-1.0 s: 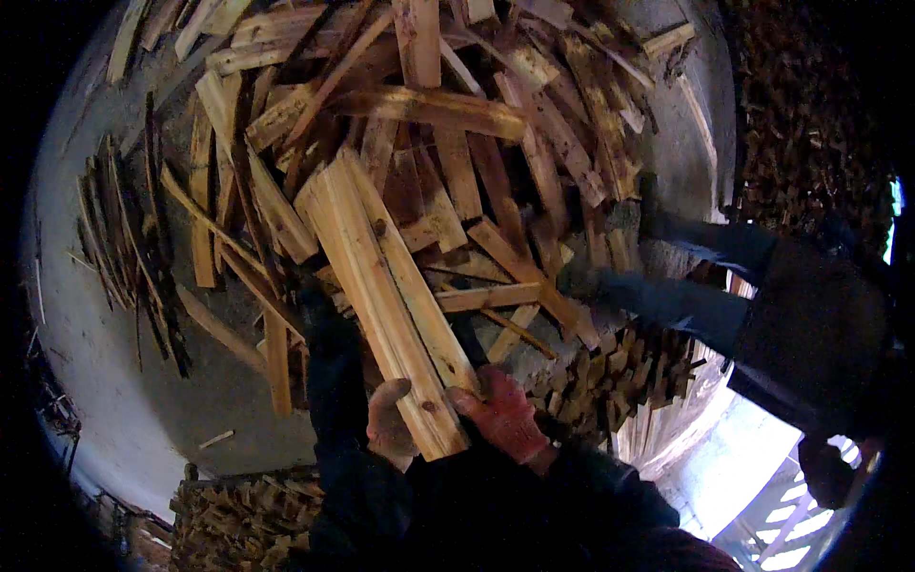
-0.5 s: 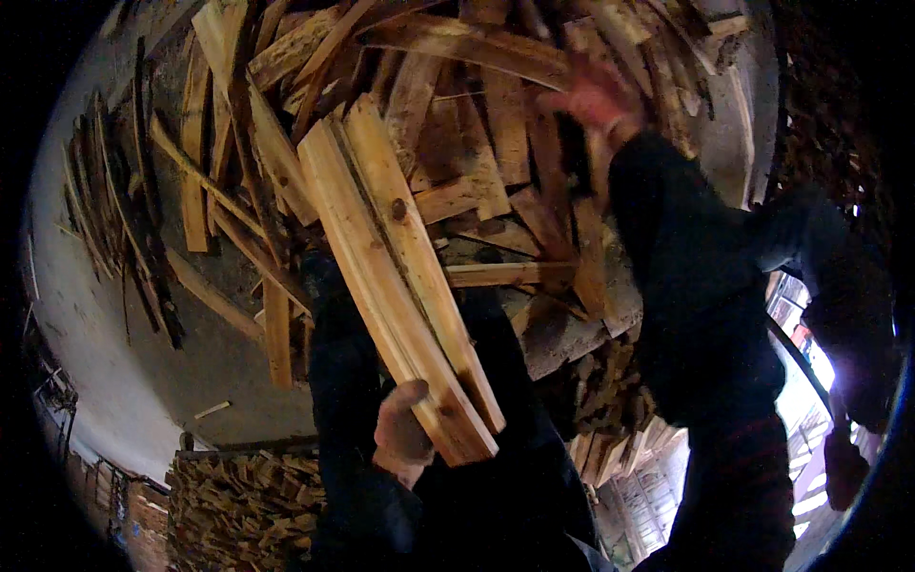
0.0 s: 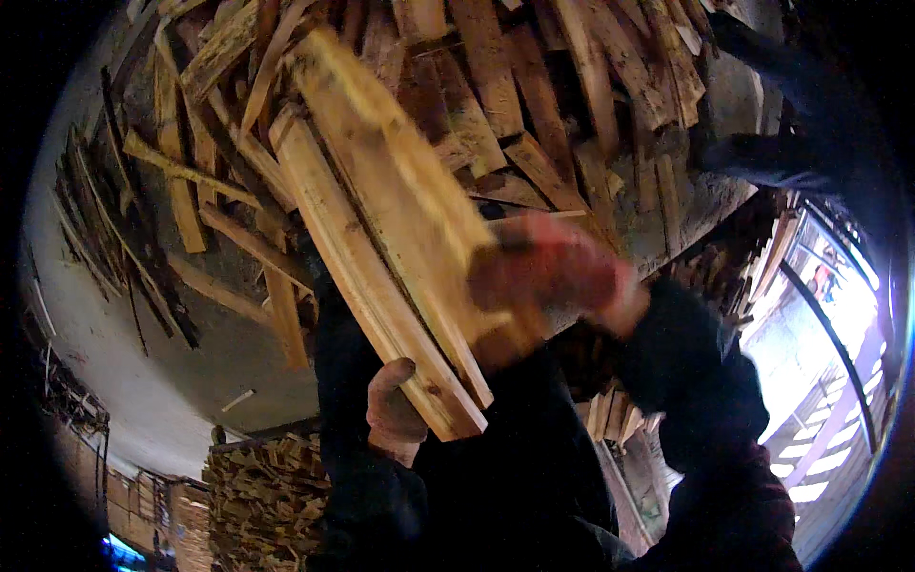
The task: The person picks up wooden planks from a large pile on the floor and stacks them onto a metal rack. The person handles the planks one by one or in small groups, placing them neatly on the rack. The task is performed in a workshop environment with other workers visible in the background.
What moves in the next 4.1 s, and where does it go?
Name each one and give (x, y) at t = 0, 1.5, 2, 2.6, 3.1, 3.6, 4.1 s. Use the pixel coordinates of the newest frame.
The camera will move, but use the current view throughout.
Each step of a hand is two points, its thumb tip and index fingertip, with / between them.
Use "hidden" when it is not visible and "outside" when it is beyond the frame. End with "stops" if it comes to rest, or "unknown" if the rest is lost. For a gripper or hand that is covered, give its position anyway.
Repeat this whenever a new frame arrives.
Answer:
bundle of wooden planks: (372, 283) (397, 259) (395, 254) (565, 454) (746, 402) (762, 417) hidden
thick yellow-brown wooden plank: (410, 189) (381, 252) (389, 255) hidden hidden hidden hidden
flat pale wooden plank: (488, 67) (493, 78) (544, 159) hidden hidden hidden hidden
left hand: (403, 361)/(434, 330) (388, 358)/(427, 326) (389, 344)/(424, 309) (578, 498)/(569, 457) (732, 476)/(694, 462) (771, 442)/(774, 415) (746, 359)/(727, 323)
right hand: (475, 284)/(458, 260) (487, 108)/(509, 97) (485, 247)/(483, 213) (568, 475)/(532, 448) (719, 464)/(698, 403) (725, 417)/(724, 408) (742, 308)/(729, 295)

